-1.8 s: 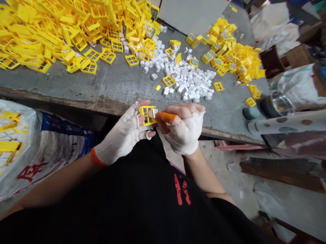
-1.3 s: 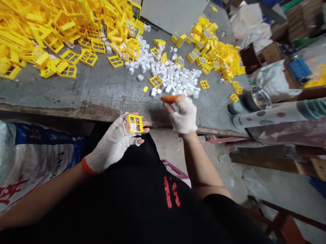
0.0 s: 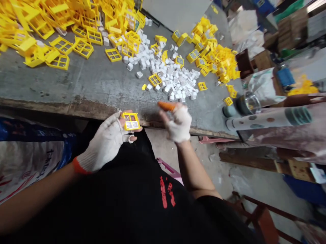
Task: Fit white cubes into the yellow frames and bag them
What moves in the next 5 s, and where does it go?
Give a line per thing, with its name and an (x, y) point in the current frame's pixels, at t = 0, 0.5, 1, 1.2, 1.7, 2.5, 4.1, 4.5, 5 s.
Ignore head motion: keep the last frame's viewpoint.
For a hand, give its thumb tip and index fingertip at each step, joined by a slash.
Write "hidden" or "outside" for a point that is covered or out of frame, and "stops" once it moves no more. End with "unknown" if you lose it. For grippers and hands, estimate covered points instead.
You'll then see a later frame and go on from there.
yellow four-slot frame: (131, 121) (130, 120) (131, 127) (133, 128) (125, 119) (129, 125) hidden (122, 121) (125, 127)
yellow box housing: hidden hidden hidden hidden hidden hidden (186, 72) (149, 110) (138, 123)
small white cube: (128, 125) (129, 124) (126, 123) (125, 123) (122, 122) hidden hidden (119, 125) hidden
small white cube: (134, 125) (134, 123) (132, 123) (131, 123) (129, 122) hidden hidden (125, 126) hidden
small white cube: hidden hidden (129, 121) (127, 119) (122, 114) hidden hidden (119, 117) hidden
small white cube: hidden hidden hidden hidden hidden (137, 124) hidden (126, 118) hidden
left hand: (130, 115)/(130, 115) (130, 115)/(129, 113) (129, 122)/(130, 121) (129, 121)/(131, 122) (123, 112)/(124, 112) (130, 125)/(127, 114) unknown
right hand: (156, 111)/(153, 105) (153, 89)/(157, 91) (126, 127)/(128, 123) (132, 122)/(132, 120) (144, 94)/(146, 93) (137, 124)/(140, 127) (184, 78)/(188, 61) (146, 117)/(137, 100) (135, 139)/(135, 110)

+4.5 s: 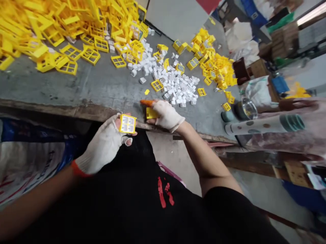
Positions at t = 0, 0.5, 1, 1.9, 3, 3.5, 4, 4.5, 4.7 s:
yellow four-slot frame: (127, 124) (130, 129) (133, 132) hidden hidden hidden hidden hidden hidden
yellow four-slot frame: (157, 85) (157, 85) (157, 85) (157, 85) (157, 85) (157, 85) (157, 85) (115, 102) (114, 101)
yellow box housing: (151, 113) (142, 126) (143, 131) (135, 135) hidden hidden hidden hidden hidden
left hand: (127, 118)/(126, 118) (129, 125)/(131, 120) (137, 129)/(139, 124) (137, 142)/(136, 129) unknown
right hand: (148, 121)/(140, 104) (139, 141)/(139, 114) (140, 141)/(136, 119) (139, 142)/(140, 125) unknown

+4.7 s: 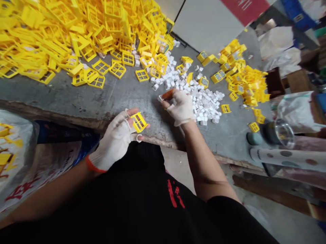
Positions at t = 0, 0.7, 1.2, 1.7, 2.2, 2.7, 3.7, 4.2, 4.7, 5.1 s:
yellow four-slot frame: (139, 122) (135, 127) (141, 132) (164, 154) (167, 159) (157, 141) (152, 142) (151, 142) (158, 150) (152, 150)
small white cube: (161, 98) (133, 131) (138, 135) (161, 159) (166, 162) (154, 143) (150, 145) (149, 145) (156, 155) (150, 156)
small white cube: hidden hidden (154, 124) (169, 151) (167, 163) (160, 138) (155, 139) (154, 140) (161, 145) (154, 147)
small white cube: hidden hidden hidden hidden hidden hidden (192, 115) (185, 119) (166, 152) (154, 153)
left hand: (137, 116)/(137, 112) (131, 118)/(135, 118) (137, 121)/(143, 124) (164, 141)/(163, 146) (171, 147)/(168, 152) (155, 129)/(160, 135) (153, 135)/(154, 138) (149, 135)/(151, 137) (156, 140)/(157, 140) (146, 140)/(150, 143)
right hand: (157, 102)/(159, 102) (160, 93)/(156, 89) (154, 125)/(151, 120) (172, 157)/(164, 150) (178, 163)/(165, 156) (182, 113)/(183, 113) (192, 119)/(192, 115) (187, 125)/(187, 116) (165, 159)/(166, 150) (171, 168)/(167, 152)

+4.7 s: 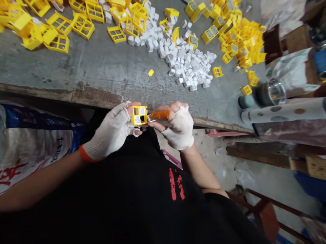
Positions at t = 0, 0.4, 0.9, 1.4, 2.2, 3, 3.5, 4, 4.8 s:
yellow four-slot frame: (140, 116) (133, 116) (108, 115) (135, 111) (148, 109) (140, 110) (126, 75) (128, 80) (126, 107)
yellow box housing: (191, 8) (191, 8) (191, 8) (191, 8) (191, 8) (191, 8) (191, 8) (184, 12) (162, 90)
small white cube: (137, 120) (131, 121) (105, 119) (131, 115) (148, 115) (139, 114) (121, 78) (124, 82) (123, 111)
small white cube: (143, 111) (136, 113) (112, 112) (139, 108) hidden hidden (131, 72) (133, 77) (129, 104)
small white cube: hidden hidden hidden (177, 110) (158, 100) (135, 106) (122, 64) (125, 70) (122, 102)
small white cube: (150, 119) (137, 121) (113, 119) (138, 116) (152, 109) (145, 111) (129, 78) (132, 82) (129, 112)
left hand: (136, 106)/(138, 106) (125, 106)/(130, 109) (100, 106)/(107, 110) (135, 102)/(135, 102) (150, 94)/(151, 104) (146, 94)/(147, 107) (121, 68)/(128, 69) (121, 69)/(129, 77) (122, 99)/(123, 100)
right hand: (148, 125)/(151, 117) (156, 133)/(151, 119) (140, 114)/(139, 117) (175, 117)/(172, 106) (159, 106)/(156, 103) (158, 101)/(145, 102) (184, 3)/(187, 3) (177, 13)/(184, 9) (166, 87)/(168, 77)

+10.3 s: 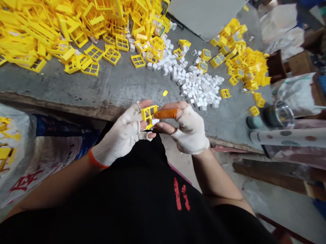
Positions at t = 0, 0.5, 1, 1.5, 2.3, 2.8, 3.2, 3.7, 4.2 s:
yellow four-slot frame: (150, 117) (158, 131) (152, 131) (146, 122) (150, 125) (152, 125) (153, 126) (158, 135) (161, 136)
small white cube: (155, 122) (165, 126) (152, 133) (145, 123) (151, 127) (154, 130) (155, 129) hidden hidden
small white cube: hidden hidden hidden (152, 118) (155, 124) (159, 123) (160, 123) hidden hidden
small white cube: hidden hidden hidden (177, 98) (168, 114) hidden hidden hidden hidden
small white cube: hidden hidden hidden hidden hidden hidden (185, 106) (164, 142) (165, 142)
left hand: (151, 121)/(151, 104) (162, 135)/(160, 123) (155, 129)/(155, 123) (151, 117)/(149, 118) (156, 127)/(149, 121) (159, 126)/(154, 121) (162, 124)/(155, 121) (164, 136)/(162, 131) (167, 135)/(165, 134)
right hand: (158, 126)/(154, 118) (166, 132)/(164, 130) (160, 140)/(154, 129) (176, 97)/(176, 98) (166, 116)/(166, 116) (186, 112)/(182, 107) (181, 109)/(181, 107) (171, 145)/(161, 139) (170, 147)/(159, 143)

